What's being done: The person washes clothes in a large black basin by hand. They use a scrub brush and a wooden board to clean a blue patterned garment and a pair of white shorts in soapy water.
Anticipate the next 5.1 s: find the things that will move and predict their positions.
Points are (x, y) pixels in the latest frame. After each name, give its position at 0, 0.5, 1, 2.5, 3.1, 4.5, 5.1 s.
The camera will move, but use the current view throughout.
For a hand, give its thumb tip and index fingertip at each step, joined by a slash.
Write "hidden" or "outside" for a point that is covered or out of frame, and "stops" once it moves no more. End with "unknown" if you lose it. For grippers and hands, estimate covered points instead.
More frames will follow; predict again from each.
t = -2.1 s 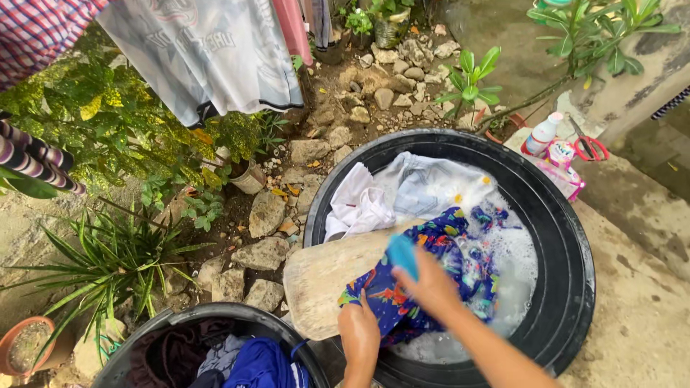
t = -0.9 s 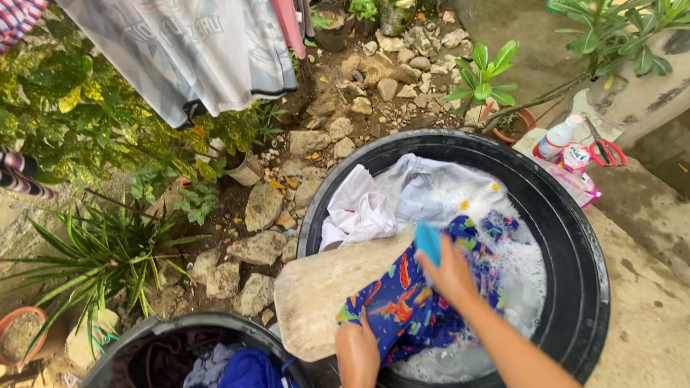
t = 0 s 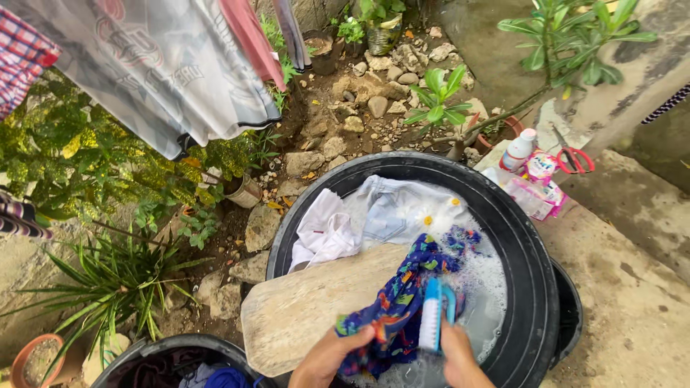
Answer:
blue patterned garment: (399, 304) (389, 288) (394, 294) (397, 316) (443, 328) (468, 378) outside
blue scrub brush: (436, 315) (491, 218) (426, 357) (479, 271) stops
left hand: (374, 330)/(378, 333) (317, 300)/(334, 290) (348, 319)/(345, 309) (379, 330)/(397, 320) (419, 337)/(403, 353) (483, 377)/(483, 365) outside
right hand: (442, 317)/(430, 323) (493, 212)/(480, 213) (425, 369)/(428, 358) (417, 308)/(411, 287) (500, 303)/(490, 297) (469, 332)/(443, 298) (526, 355)/(509, 320)

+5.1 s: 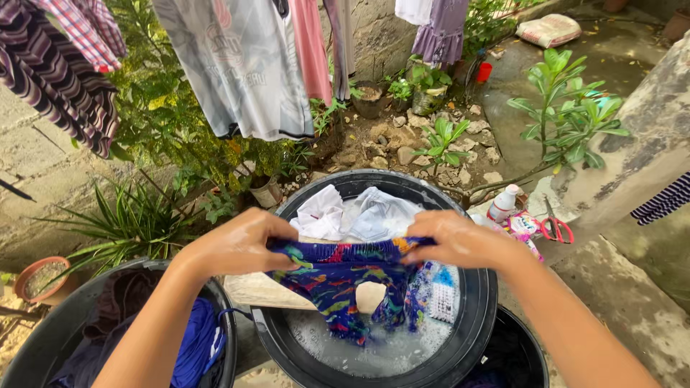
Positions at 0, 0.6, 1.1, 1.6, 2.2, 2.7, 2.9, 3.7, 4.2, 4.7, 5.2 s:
blue patterned garment: (345, 280) (355, 309) (395, 319) (382, 304) (356, 261) (348, 262) (339, 256) (331, 243) (331, 246) (330, 246) (340, 257)
blue scrub brush: (442, 295) (442, 295) (442, 295) (442, 295) (433, 285) (426, 276) (426, 255) (317, 233) (291, 248) (278, 257) (386, 254)
left hand: (294, 266)/(280, 259) (329, 342)/(340, 310) (340, 363)/(352, 347) (334, 330)/(326, 327) (307, 226)/(295, 211) (296, 267)/(299, 276) (274, 265)/(265, 271) (269, 265)/(263, 273) (267, 265)/(264, 272) (265, 272)/(260, 278) (295, 281)/(288, 280)
right hand: (408, 266)/(409, 248) (369, 315)/(369, 305) (376, 359)/(372, 349) (414, 287)/(413, 278) (385, 224)/(388, 211) (417, 297)/(438, 292) (415, 273)/(442, 267) (310, 252)/(336, 240) (288, 270)/(305, 252) (277, 281)/(295, 260) (378, 273)/(397, 272)

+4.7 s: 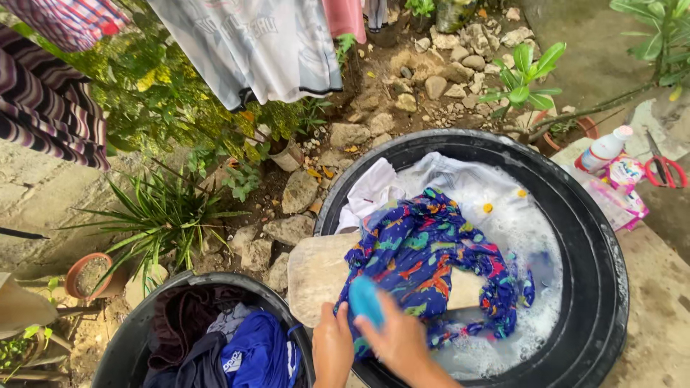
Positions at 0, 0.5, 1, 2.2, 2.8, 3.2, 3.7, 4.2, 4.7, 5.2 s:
blue patterned garment: (415, 262) (429, 272) (438, 275) (422, 291) (391, 281) (389, 287) (404, 293) (433, 295) (471, 315) (446, 298)
blue scrub brush: (367, 303) (496, 274) (471, 345) (460, 258) (454, 274) (449, 269) (459, 267) (497, 304) (661, 287) (567, 252)
left hand: (342, 306)/(336, 312) (381, 311)/(369, 309) (395, 242)/(372, 218) (387, 261)/(397, 267) (307, 280)/(315, 268) (297, 290)/(305, 288) (310, 310)/(318, 310) (385, 292)/(371, 268) (329, 280)/(342, 267) (321, 285)/(317, 268)
right hand: (363, 322)/(375, 286) (484, 290)/(504, 282) (488, 362)/(484, 345) (459, 256)/(464, 247) (422, 283)/(448, 269) (427, 281)/(450, 257) (443, 283)/(466, 258) (490, 309)/(497, 303) outside/(662, 274) (570, 271)/(590, 236)

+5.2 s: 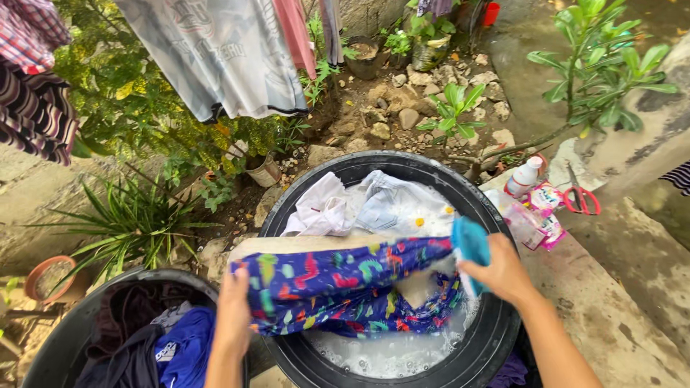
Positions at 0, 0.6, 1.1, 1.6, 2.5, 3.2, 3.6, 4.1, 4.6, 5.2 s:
blue patterned garment: (350, 286) (343, 285) (348, 278) (331, 275) (326, 284) (337, 290) (321, 269) (333, 265) (314, 267) (300, 283)
blue scrub brush: (470, 254) (384, 345) (281, 284) (271, 275) (418, 257) (400, 273) (408, 232) (382, 344) (357, 293) (332, 258)
left hand: (239, 270)/(242, 258) (255, 281)/(257, 272) (246, 274)/(252, 272) (226, 273)/(229, 274) (245, 288)/(245, 289) (284, 301)/(304, 282) (269, 262)/(273, 243) (288, 284)/(296, 282) (251, 274)/(261, 270) (227, 288)/(237, 284)
right hand: (458, 266)/(476, 237) (390, 367)/(392, 341) (272, 300)/(297, 265) (262, 295)/(290, 265) (403, 264)/(430, 264) (408, 253)/(395, 261) (413, 228)/(403, 225) (391, 356)/(391, 327) (356, 300)/(365, 283) (316, 268)/(337, 261)

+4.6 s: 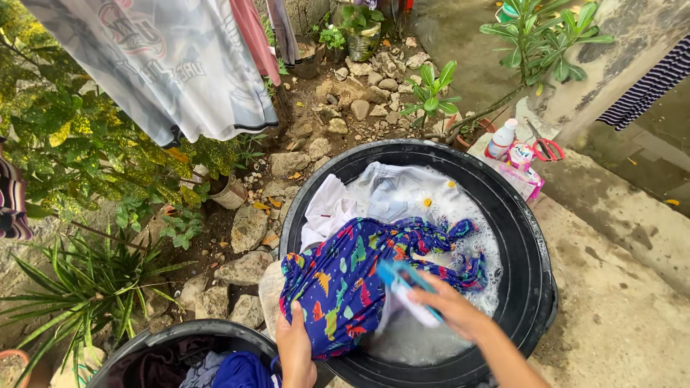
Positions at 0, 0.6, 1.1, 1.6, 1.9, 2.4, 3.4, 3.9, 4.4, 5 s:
blue patterned garment: (356, 278) (345, 299) (337, 301) (359, 296) (381, 287) (392, 284) (376, 282) (369, 290) (366, 293) (377, 281)
blue scrub brush: (408, 291) (381, 260) (370, 275) (438, 235) (427, 234) (424, 170) (423, 324) (371, 249) (375, 242) (338, 324)
left hand: (294, 305)/(299, 298) (269, 329)/(276, 321) (274, 335)/(278, 328) (329, 343)/(319, 326) (367, 334)/(370, 321) (364, 356)/(367, 325) (311, 310)/(317, 304) (306, 320)/(308, 313) (306, 330)/(310, 326) (315, 335)/(316, 331)
right hand: (413, 298)/(408, 279) (360, 278)/(377, 265) (346, 302)/(361, 281) (423, 233)/(427, 238) (430, 220)/(426, 232) (461, 149)/(451, 152) (453, 324)/(432, 316) (371, 264)/(378, 236) (358, 252)/(374, 228) (335, 324)/(347, 284)

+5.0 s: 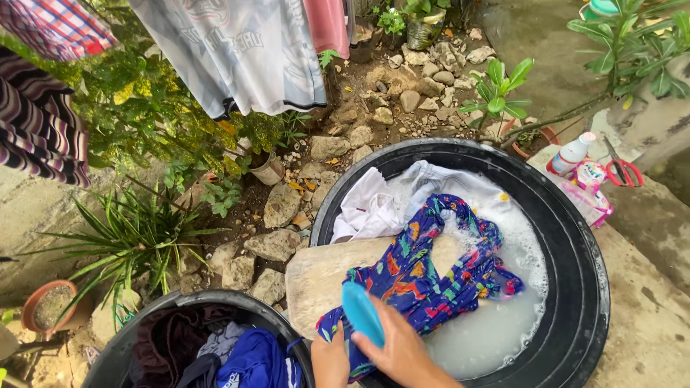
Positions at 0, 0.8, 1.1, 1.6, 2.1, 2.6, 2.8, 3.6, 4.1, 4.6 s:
blue patterned garment: (412, 282) (435, 278) (477, 250) (519, 312) (462, 303) (473, 305) (500, 329) (495, 319) (416, 279) (410, 275)
blue scrub brush: (362, 315) (486, 257) (486, 257) (486, 257) (486, 257) (486, 257) (486, 257) hidden hidden (503, 250)
left hand: (341, 325)/(343, 321) (440, 321)/(442, 289) (438, 257)/(448, 233) (499, 305)/(491, 303) (440, 367)/(438, 354) (483, 349)/(469, 346) (519, 296)/(519, 307) (414, 274)/(400, 215) (276, 263)/(308, 268) (345, 304)/(351, 298)
right hand: (368, 322)/(384, 283) (454, 259)/(447, 237) (571, 227)/(571, 191) (573, 299)/(562, 271) (461, 365)/(461, 331) (469, 374)/(465, 353) (497, 380)/(483, 316) (605, 255)/(568, 257) (517, 192)/(511, 196) (499, 267)/(521, 254)

